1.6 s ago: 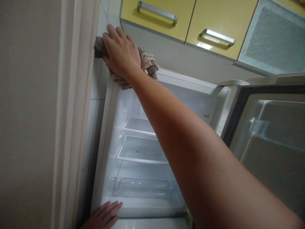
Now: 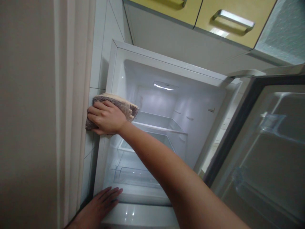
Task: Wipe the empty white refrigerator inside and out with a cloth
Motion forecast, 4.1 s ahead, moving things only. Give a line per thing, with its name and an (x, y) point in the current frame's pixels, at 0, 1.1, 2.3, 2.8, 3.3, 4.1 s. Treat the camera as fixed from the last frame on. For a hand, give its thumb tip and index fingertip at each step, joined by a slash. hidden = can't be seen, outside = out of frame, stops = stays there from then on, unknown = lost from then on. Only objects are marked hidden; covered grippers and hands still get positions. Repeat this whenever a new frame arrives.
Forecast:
brown patterned cloth: (114, 109) (109, 134) (104, 167) (100, 184) (117, 185) outside
left hand: (106, 225)/(120, 203) (105, 226)/(120, 203) (105, 226)/(124, 217) outside/(122, 228) outside/(123, 221) outside/(143, 226)
right hand: (93, 126)/(93, 120) (90, 153)/(90, 147) (85, 190)/(87, 188) (81, 206)/(83, 207) (98, 220)/(101, 208) unknown

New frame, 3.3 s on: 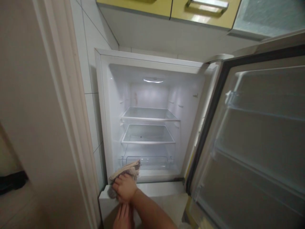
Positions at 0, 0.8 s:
brown patterned cloth: (126, 172) (161, 214)
left hand: (129, 218)/(135, 198) (151, 206)/(151, 197)

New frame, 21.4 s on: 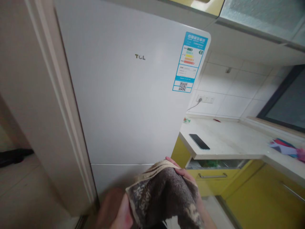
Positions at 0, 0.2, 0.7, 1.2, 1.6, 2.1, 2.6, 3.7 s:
brown patterned cloth: (164, 196) (168, 194) (156, 195) (156, 199) (142, 197) (137, 193) (144, 192) (141, 197)
left hand: (134, 180)/(144, 179) (133, 183)/(145, 182) (131, 170)/(124, 173) (150, 175)/(148, 176) (151, 171)/(149, 170) (140, 173)/(140, 178) (139, 172)/(147, 170) (143, 173)/(148, 172)
right hand: (176, 168)/(166, 159) (180, 167)/(169, 158) (187, 192)/(179, 183) (176, 194)/(169, 177) (153, 175)/(147, 171) (140, 169)/(142, 172) (148, 169)/(144, 169) (151, 170)/(146, 175)

